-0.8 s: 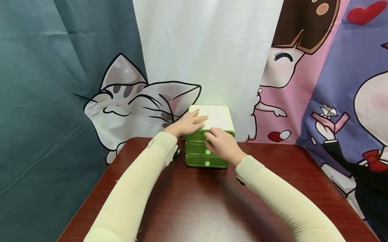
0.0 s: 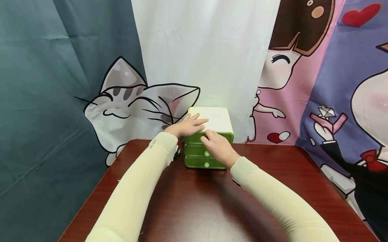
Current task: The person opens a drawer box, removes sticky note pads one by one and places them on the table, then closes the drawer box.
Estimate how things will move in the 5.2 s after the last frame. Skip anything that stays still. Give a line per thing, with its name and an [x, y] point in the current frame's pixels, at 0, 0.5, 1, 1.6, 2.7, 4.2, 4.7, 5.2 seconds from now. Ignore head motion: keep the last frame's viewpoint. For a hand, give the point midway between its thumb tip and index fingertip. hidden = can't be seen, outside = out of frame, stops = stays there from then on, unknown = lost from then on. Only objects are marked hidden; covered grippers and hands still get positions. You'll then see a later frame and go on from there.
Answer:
green plastic drawer with round knob: [207, 138] [208, 139] [208, 142] [209, 145] [209, 151] stops
right hand: [206, 141] [207, 147] [206, 149] [208, 156] [208, 165] [214, 151] [216, 152] [218, 143]

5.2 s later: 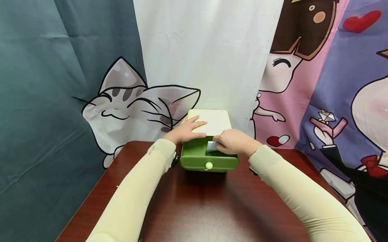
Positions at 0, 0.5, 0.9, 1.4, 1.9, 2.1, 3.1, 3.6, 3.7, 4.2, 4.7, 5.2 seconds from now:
white sticky note pad: [214, 147] [217, 137] [230, 128] [245, 128] [248, 130] [249, 131] [251, 146] [245, 154] [245, 156] [243, 161] stops
right hand: [219, 146] [222, 134] [236, 125] [251, 121] [252, 122] [252, 122] [253, 135] [251, 143] [250, 146] [249, 153] [250, 155] [246, 158]

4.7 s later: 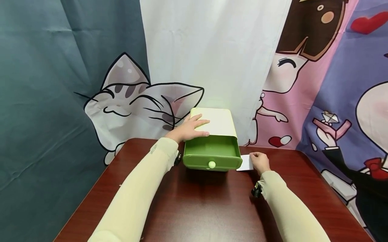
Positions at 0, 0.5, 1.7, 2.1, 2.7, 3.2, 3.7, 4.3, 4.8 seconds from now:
right hand: [252, 155] [248, 158] [245, 164] [242, 165] [243, 152] [243, 147] [208, 168] [209, 171] [208, 165]

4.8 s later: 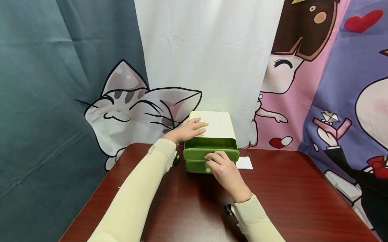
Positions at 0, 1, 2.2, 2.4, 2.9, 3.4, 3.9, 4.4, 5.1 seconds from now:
green plastic drawer with round knob: [202, 163] [202, 163] [209, 156] [210, 156] [210, 160] [211, 163] [210, 167] stops
right hand: [207, 167] [205, 160] [208, 160] [209, 160] [210, 165] [211, 173] [211, 179] [211, 183] [210, 182]

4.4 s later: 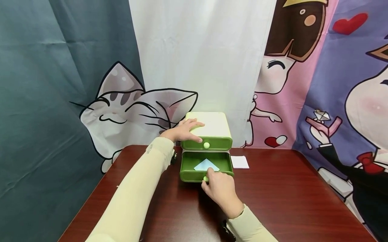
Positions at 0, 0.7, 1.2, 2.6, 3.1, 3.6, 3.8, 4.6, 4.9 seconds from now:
light blue sticky note pad: [206, 166] [206, 166] [206, 166] [205, 162] [207, 161] [215, 156] [220, 151] [253, 154] [257, 157]
right hand: [208, 182] [207, 182] [209, 165] [211, 169] [214, 162] [222, 153] [226, 149] [257, 150] [262, 155]

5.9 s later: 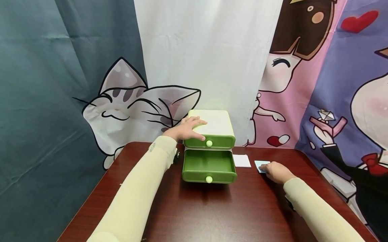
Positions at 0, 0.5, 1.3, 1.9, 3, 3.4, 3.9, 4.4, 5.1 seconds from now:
green plastic drawer with round knob: [209, 167] [209, 167] [209, 167] [209, 167] [209, 167] [209, 166] [209, 164] [209, 162] [209, 158]
right hand: [264, 173] [261, 167] [258, 166] [251, 154] [205, 184] [206, 185] [207, 181] [206, 176] [205, 166]

